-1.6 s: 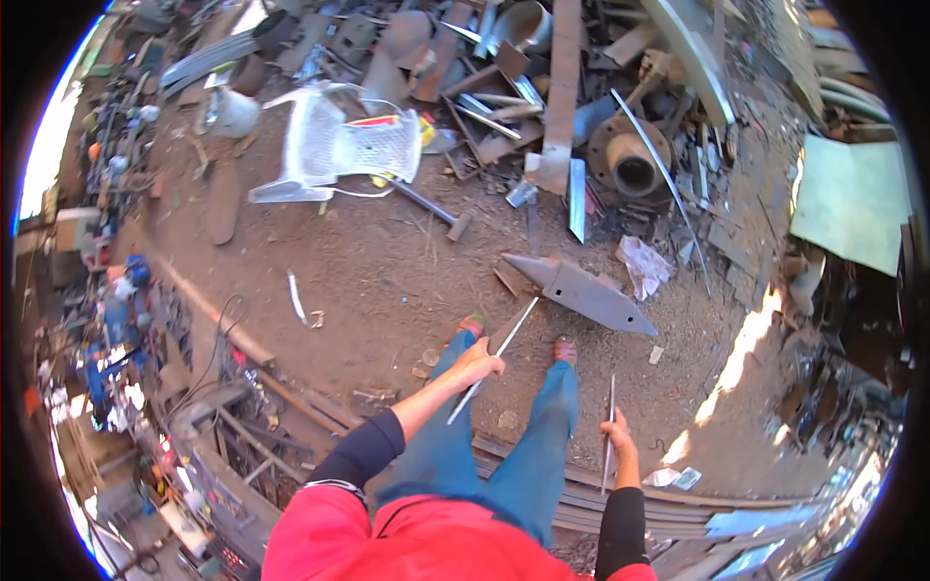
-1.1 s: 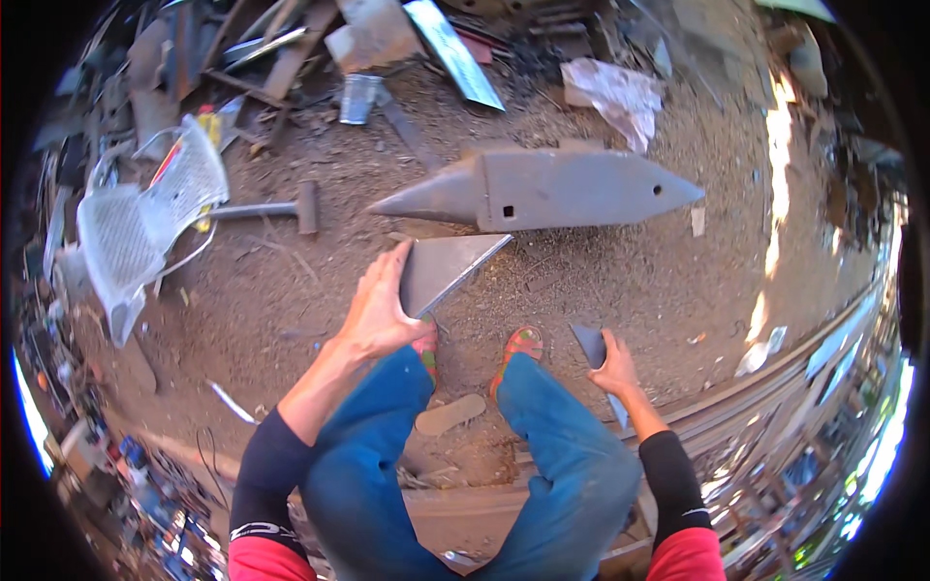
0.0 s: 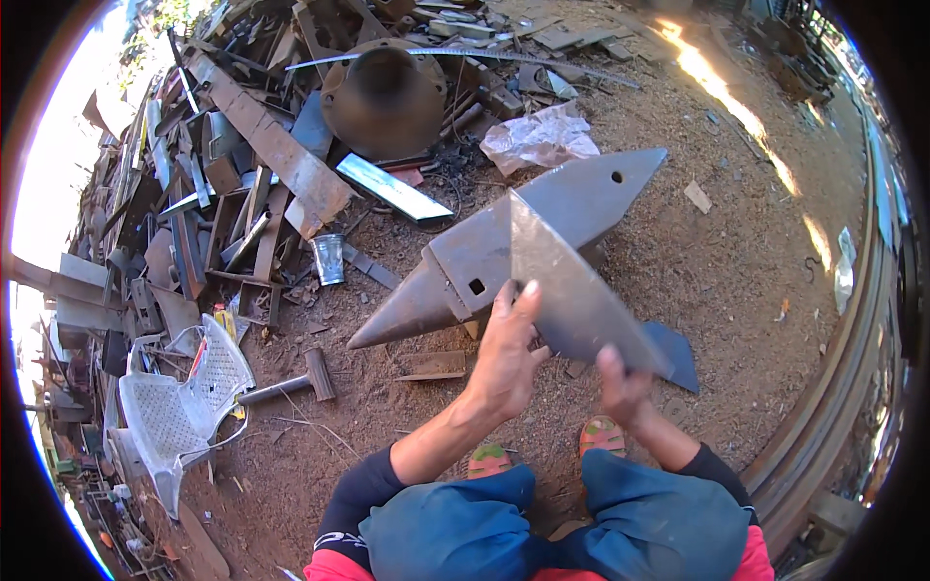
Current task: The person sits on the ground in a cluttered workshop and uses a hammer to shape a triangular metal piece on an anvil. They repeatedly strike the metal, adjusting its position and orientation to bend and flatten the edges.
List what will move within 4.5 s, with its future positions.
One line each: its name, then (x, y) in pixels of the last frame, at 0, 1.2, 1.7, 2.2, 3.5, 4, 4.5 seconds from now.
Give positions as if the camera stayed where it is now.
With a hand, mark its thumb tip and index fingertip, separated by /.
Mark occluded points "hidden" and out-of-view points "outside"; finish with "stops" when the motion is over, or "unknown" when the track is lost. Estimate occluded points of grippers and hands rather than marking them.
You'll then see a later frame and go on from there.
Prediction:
gray four-sided steel plate: (573, 293) (602, 227) (600, 256) (596, 254) (582, 269) (581, 260) (577, 273)
heavy hammer with black handle: (288, 385) (302, 405) (347, 444) (330, 405) (187, 334) (503, 241) hidden
left hand: (530, 287)/(529, 281) (322, 402)/(311, 388) (365, 444)/(356, 446) (359, 394)/(347, 394) (52, 367)/(79, 363) (502, 281)/(488, 259) unknown
right hand: (598, 349)/(603, 311) (648, 202)/(658, 198) (648, 248)/(673, 240) (667, 246)/(664, 251) (626, 251)/(636, 274) (624, 242)/(635, 267) (623, 258)/(633, 281)

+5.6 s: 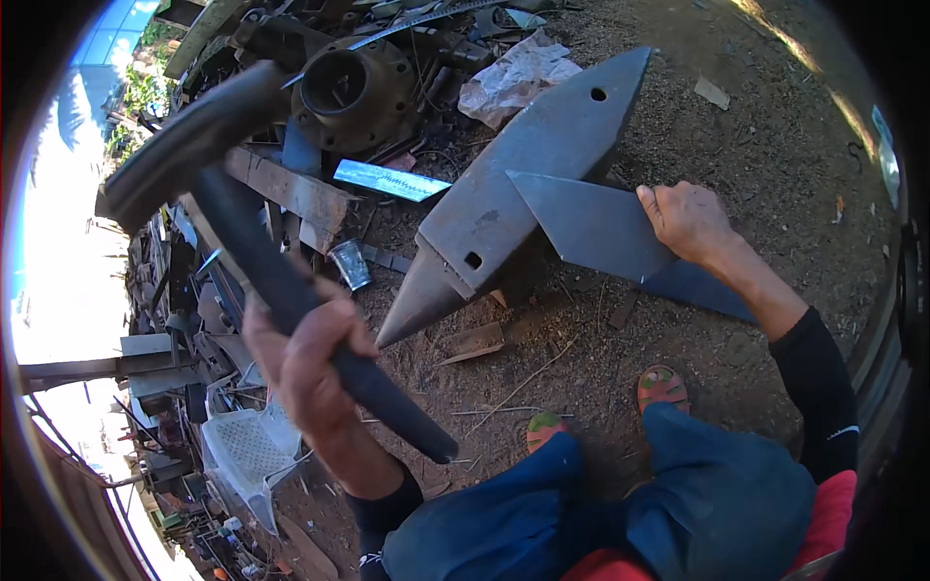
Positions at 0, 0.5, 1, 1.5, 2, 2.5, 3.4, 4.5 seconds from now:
gray four-sided steel plate: (596, 224) (568, 202) (559, 211) (551, 200) (561, 190) (554, 191) (564, 185) (569, 179)
heavy hammer with black handle: (262, 261) (455, 227) (344, 268) (120, 382) (408, 222) (414, 196) (199, 338) (470, 234)
left hand: (333, 309)/(305, 273) (454, 258)/(430, 237) unknown
right hand: (637, 189)/(660, 211) (611, 172)/(636, 198) (604, 181)/(628, 208) (594, 173)/(616, 200) (595, 160)/(615, 187) (590, 169)/(615, 195) (604, 165)/(635, 186) (602, 169)/(638, 186)

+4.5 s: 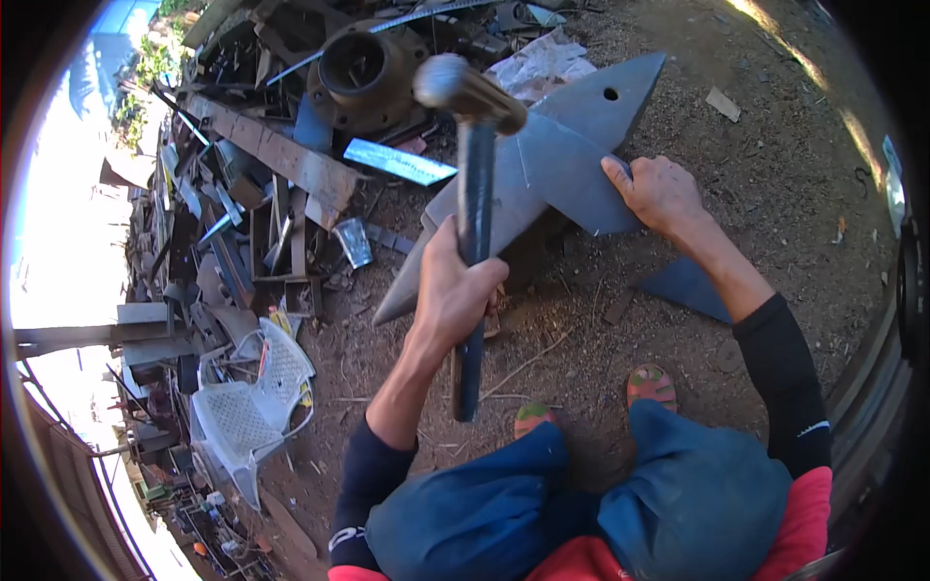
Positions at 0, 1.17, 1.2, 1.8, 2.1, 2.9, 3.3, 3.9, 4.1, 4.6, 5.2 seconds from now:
gray four-sided steel plate: (574, 174) (582, 187) (586, 186) (589, 208) (587, 213) (588, 208) (612, 201) (606, 200) (603, 200) (581, 167) (568, 153)
heavy hammer with black handle: (474, 218) (455, 310) (455, 310) (461, 301) (457, 300) (456, 300) (457, 301) (455, 300) (458, 301) (460, 303) (391, 277)
left hand: (475, 255)/(469, 234) (485, 353)/(471, 339) (483, 352)/(469, 337) (481, 343)/(473, 328) (479, 343)/(472, 327) (478, 344)/(472, 325) (478, 343)/(472, 325) (478, 343)/(473, 324) (480, 343)/(475, 325) (483, 343)/(477, 324) (435, 325)/(420, 306)
right hand: (606, 166)/(641, 185) (619, 185)/(630, 224) (615, 189)/(623, 229) (602, 208)/(594, 258) (600, 206)/(592, 261) (600, 206)/(593, 257) (608, 220)/(596, 258) (618, 209)/(592, 242) (612, 197)/(601, 234) (603, 189)/(597, 197) (583, 186)/(579, 206)

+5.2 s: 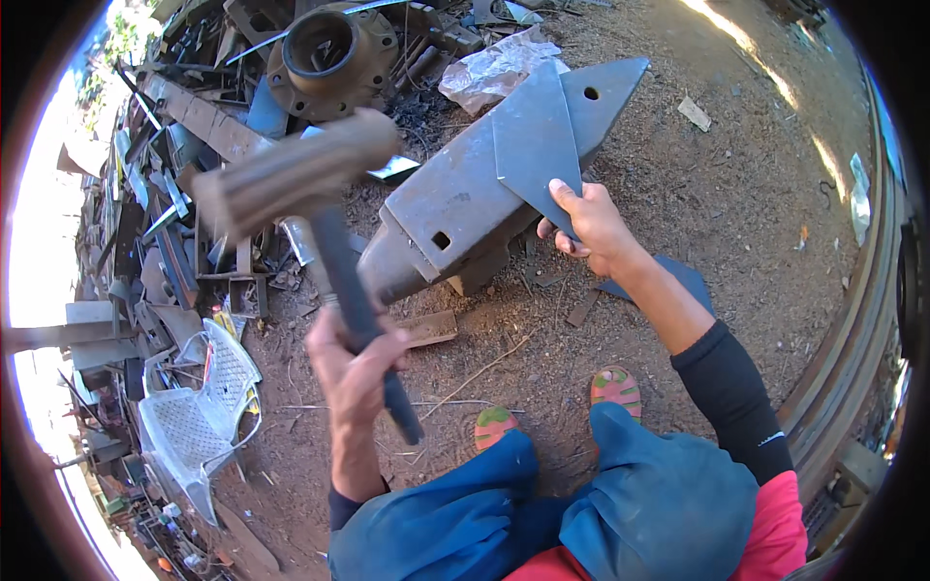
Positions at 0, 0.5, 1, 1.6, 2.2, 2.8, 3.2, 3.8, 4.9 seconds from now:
gray four-sided steel plate: (538, 148) (542, 146) (535, 153) (534, 165) (533, 168) (533, 160) (507, 176) (505, 194) (549, 129)
heavy hammer with black handle: (343, 276) (252, 183) (113, 342) (96, 294) (75, 336) (389, 265) (387, 321) (385, 326) (394, 327)
left hand: (393, 331)/(375, 310) (335, 218)/(336, 205) (138, 264)/(98, 233) (110, 206)/(86, 184) (241, 289)/(168, 230) (433, 312)/(415, 290) (413, 361)/(400, 342) (413, 365)/(397, 354) (418, 367)/(405, 358)
right hand: (551, 183)/(545, 204) (549, 193)/(545, 213) (546, 205)/(544, 228) (544, 214)/(542, 237) (541, 222)/(540, 242) (545, 211)/(545, 240) (519, 242)/(546, 241) (560, 204)/(472, 153) (589, 124)/(629, 114)

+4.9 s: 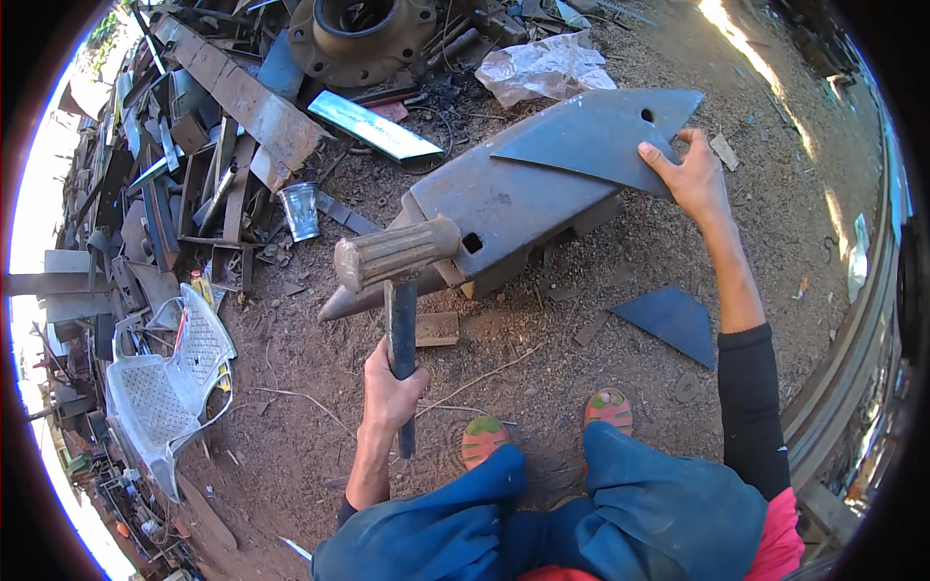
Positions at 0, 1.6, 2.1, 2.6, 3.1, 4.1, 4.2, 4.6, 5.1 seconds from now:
gray four-sided steel plate: (599, 142) (596, 155) (592, 154) (598, 154) (601, 159) (585, 172) stops
heavy hammer with black handle: (401, 322) hidden hidden (377, 242) (392, 193) (62, 393) hidden (405, 248) (351, 183)
right hand: (644, 147)/(680, 145) (630, 151)/(663, 169) (632, 150)/(661, 169) (638, 142)/(667, 159) (642, 149)/(671, 169) (628, 159)/(661, 180) (622, 158)/(657, 177) stops

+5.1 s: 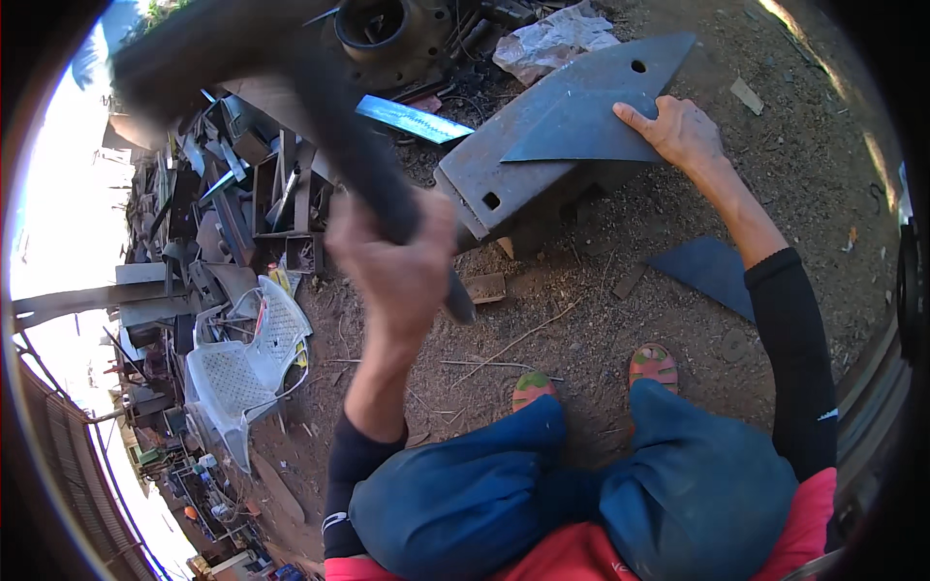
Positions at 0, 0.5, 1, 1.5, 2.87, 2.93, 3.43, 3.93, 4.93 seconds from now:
gray four-sided steel plate: (587, 129) (578, 134) (578, 133) (581, 135) (624, 119) (625, 118) (630, 110) (598, 103) (585, 111)
heavy hammer with black handle: (356, 160) (141, 267) (264, 197) (448, 183) (479, 254) (483, 249) (428, 260) (143, 210) (438, 189)
left hand: (423, 204)/(402, 196) (221, 183)/(190, 167) (391, 264)/(351, 223) (498, 247)/(474, 219) (505, 298)/(490, 278) (509, 294)/(495, 272) (466, 301)/(450, 287) (110, 166)/(129, 155) (490, 240)/(466, 220)
right hand: (617, 114)/(664, 124) (616, 115)/(662, 127) (614, 116)/(660, 130) (611, 114)/(659, 130) (635, 141)/(666, 154) (635, 142)/(666, 155) (658, 122)/(684, 138) (628, 115)/(668, 112) (622, 116)/(667, 119)

